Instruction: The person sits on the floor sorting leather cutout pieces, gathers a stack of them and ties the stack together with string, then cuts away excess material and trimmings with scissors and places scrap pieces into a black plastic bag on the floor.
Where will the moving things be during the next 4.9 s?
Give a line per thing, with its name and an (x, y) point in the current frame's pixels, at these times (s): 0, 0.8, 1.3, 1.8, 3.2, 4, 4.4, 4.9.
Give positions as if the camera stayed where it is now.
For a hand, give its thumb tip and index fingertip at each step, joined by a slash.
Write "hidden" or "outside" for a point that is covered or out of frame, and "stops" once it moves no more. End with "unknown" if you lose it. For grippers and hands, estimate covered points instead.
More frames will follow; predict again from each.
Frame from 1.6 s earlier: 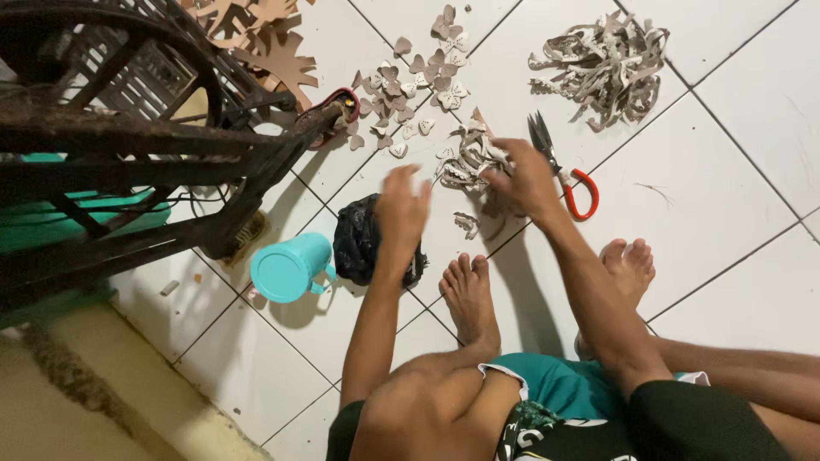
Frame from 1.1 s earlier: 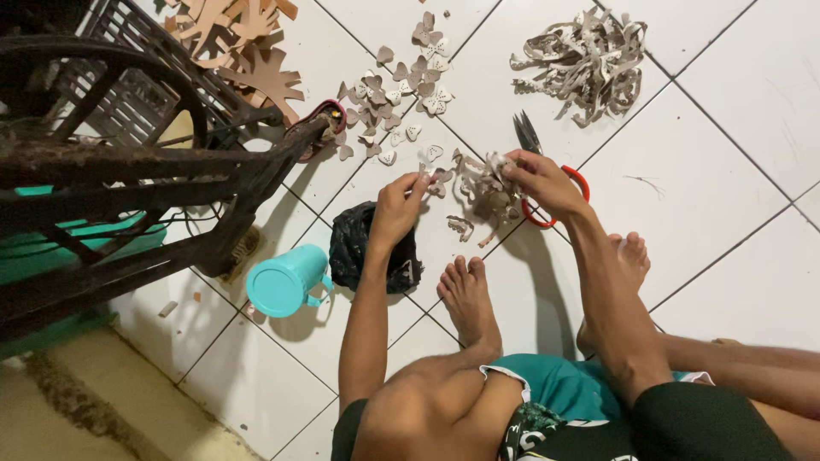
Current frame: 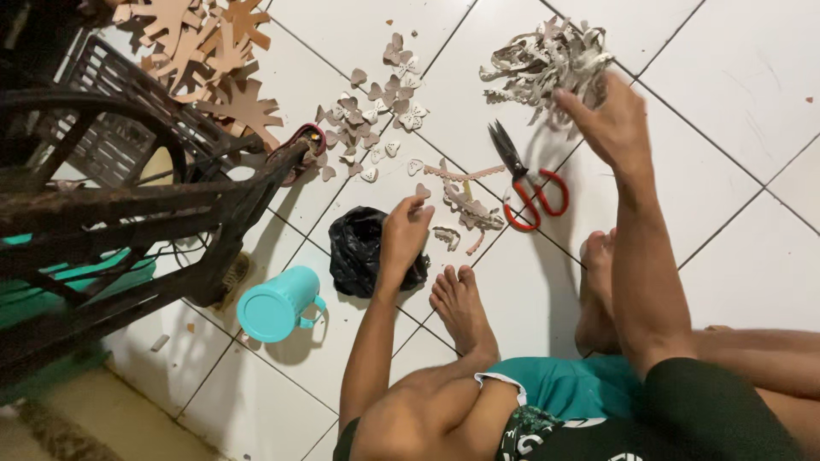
black plastic bag: (365, 251) (365, 251) (365, 251) (365, 251) (381, 256) (376, 229) (363, 240) (374, 233)
heap of heart-shaped leather cutouts: (375, 109) (375, 109) (375, 109) (375, 109) (375, 109) (375, 109) (375, 109) (366, 131)
left hand: (433, 210)/(423, 195) (424, 210)/(416, 195) (430, 216)/(426, 214) (429, 195)/(437, 202) (371, 234)/(352, 225) (353, 266)/(343, 222) (348, 261)/(315, 241) (342, 184)/(328, 167)
right hand: (558, 102)/(564, 109) (534, 146)/(531, 143) (495, 212)/(497, 209) (479, 183)/(474, 184) (464, 204)/(462, 184) (402, 239)/(395, 208) (401, 199)/(394, 171) (362, 108)/(373, 62)

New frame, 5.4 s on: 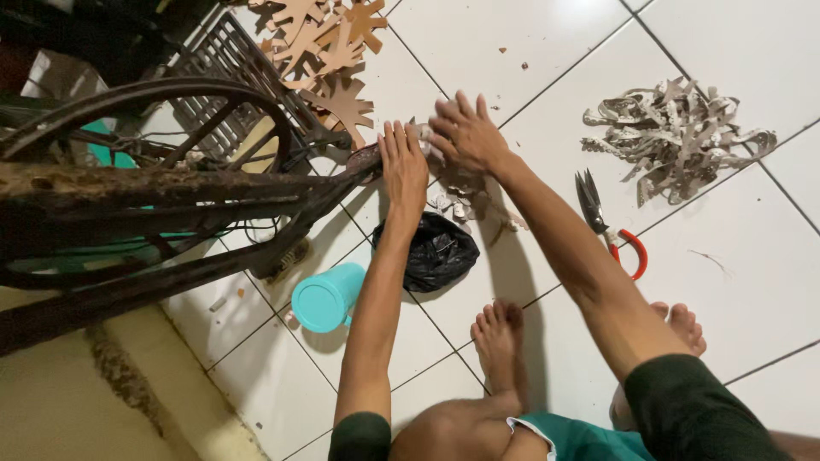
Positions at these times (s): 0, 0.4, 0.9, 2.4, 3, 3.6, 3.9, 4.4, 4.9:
black plastic bag: (434, 252) (434, 252) (437, 256) (435, 259) (440, 245) (451, 251) stops
heap of heart-shaped leather cutouts: (448, 173) (458, 173) (457, 174) (473, 190) (435, 248) (448, 252) stops
left hand: (415, 158)/(409, 129) (412, 182)/(430, 151) (427, 222)/(421, 206) (406, 256)/(394, 228) (416, 263)/(399, 221) (427, 192)/(421, 174) (424, 165)/(420, 161) (442, 228)/(439, 223) (454, 240)/(453, 224)
right hand: (429, 141)/(431, 116) (478, 241)/(485, 169) (484, 238)/(514, 176) (458, 187)/(457, 170) (422, 245)/(427, 227) (498, 220)/(497, 211) (447, 247)/(460, 239) (461, 222)/(462, 219) (471, 226)/(465, 230)

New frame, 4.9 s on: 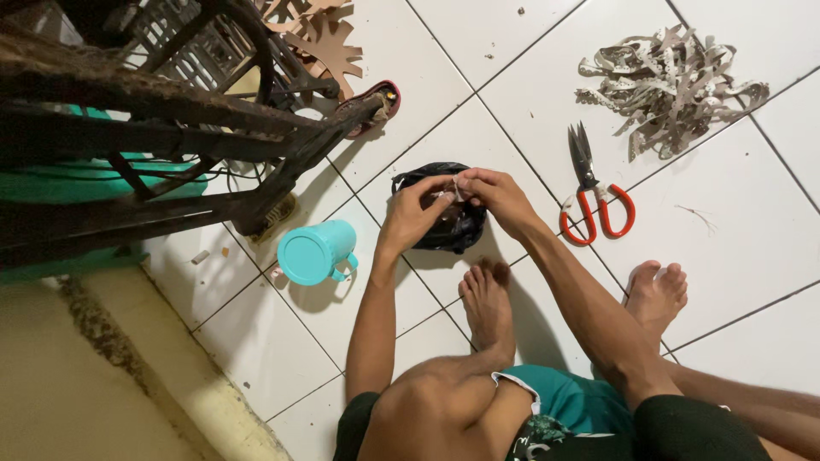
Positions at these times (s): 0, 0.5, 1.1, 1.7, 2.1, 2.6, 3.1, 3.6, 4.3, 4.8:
black plastic bag: (443, 211) (443, 211) (439, 207) (417, 148) (397, 146) (386, 164) stops
red-handled scissors: (589, 187) (589, 187) (589, 187) (589, 187) (589, 187) (596, 180) (532, 211) (535, 214) (535, 214) (526, 216)
large bunch of pale leather strips: (668, 88) (668, 88) (668, 88) (668, 88) (668, 88) (668, 88) (668, 88) (668, 88) (679, 98) (732, 88)
heap of heart-shaped leather cutouts: (439, 203) (439, 203) (441, 202) (408, 153) hidden hidden hidden hidden hidden hidden
left hand: (445, 195)/(445, 179) (438, 186)/(433, 181) (392, 198)/(396, 185) (387, 181)/(368, 154) (392, 179)/(373, 157) (418, 161)/(404, 140) (443, 137)/(426, 100) (586, 63)/(609, 3) (669, 117)/(654, 105) (509, 177)/(470, 163)
right hand: (463, 183)/(456, 188) (594, 139)/(576, 152) (477, 195)/(487, 164) (451, 174)/(471, 141) (411, 197)/(415, 163) (558, 183)/(564, 176) (525, 189)/(536, 166) (689, 132)/(754, 16) (634, 109)/(644, 95) (736, 68)/(718, 71)

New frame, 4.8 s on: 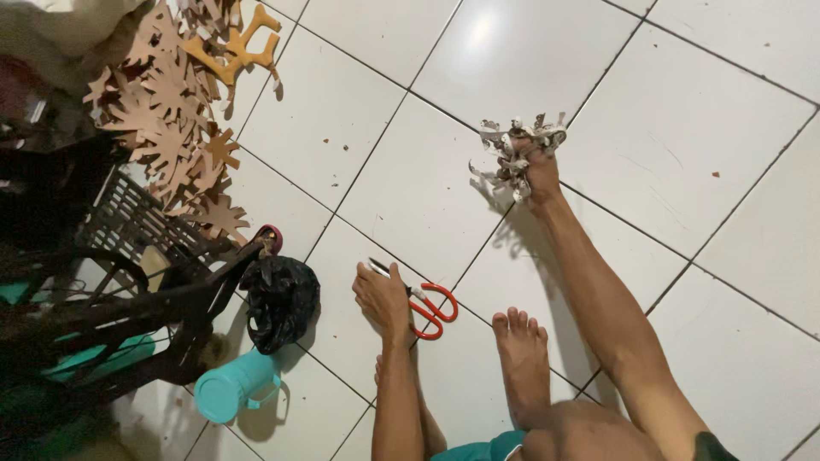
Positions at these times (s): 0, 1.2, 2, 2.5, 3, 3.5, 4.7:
red-handled scissors: (415, 297) (448, 260) (430, 251) (349, 274) hidden hidden outside
large bunch of pale leather strips: (516, 154) (499, 164) (487, 179) (459, 125) hidden hidden hidden
left hand: (395, 266)/(360, 264) (463, 204)/(470, 182) (414, 196)/(427, 180) (314, 202)/(346, 197) unknown
right hand: (518, 136)/(510, 140) (501, 150)/(490, 159) (505, 168)/(482, 155) (482, 110)/(467, 126) outside/(61, 140) unknown

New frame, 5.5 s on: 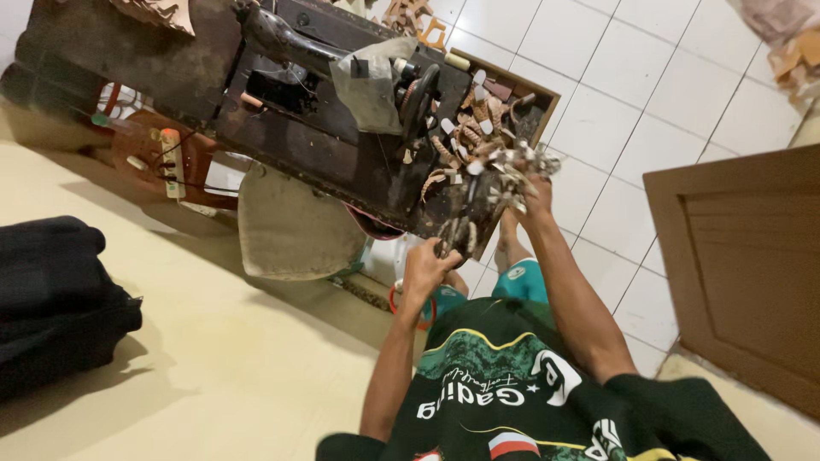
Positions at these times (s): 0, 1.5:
red-handled scissors: (416, 292) (385, 314)
large bunch of pale leather strips: (520, 175) (468, 173)
metal pliers: (455, 230) (421, 255)
left hand: (459, 252)/(447, 247) (416, 278)/(409, 275)
right hand: (519, 156)/(511, 155) (471, 175)/(502, 152)

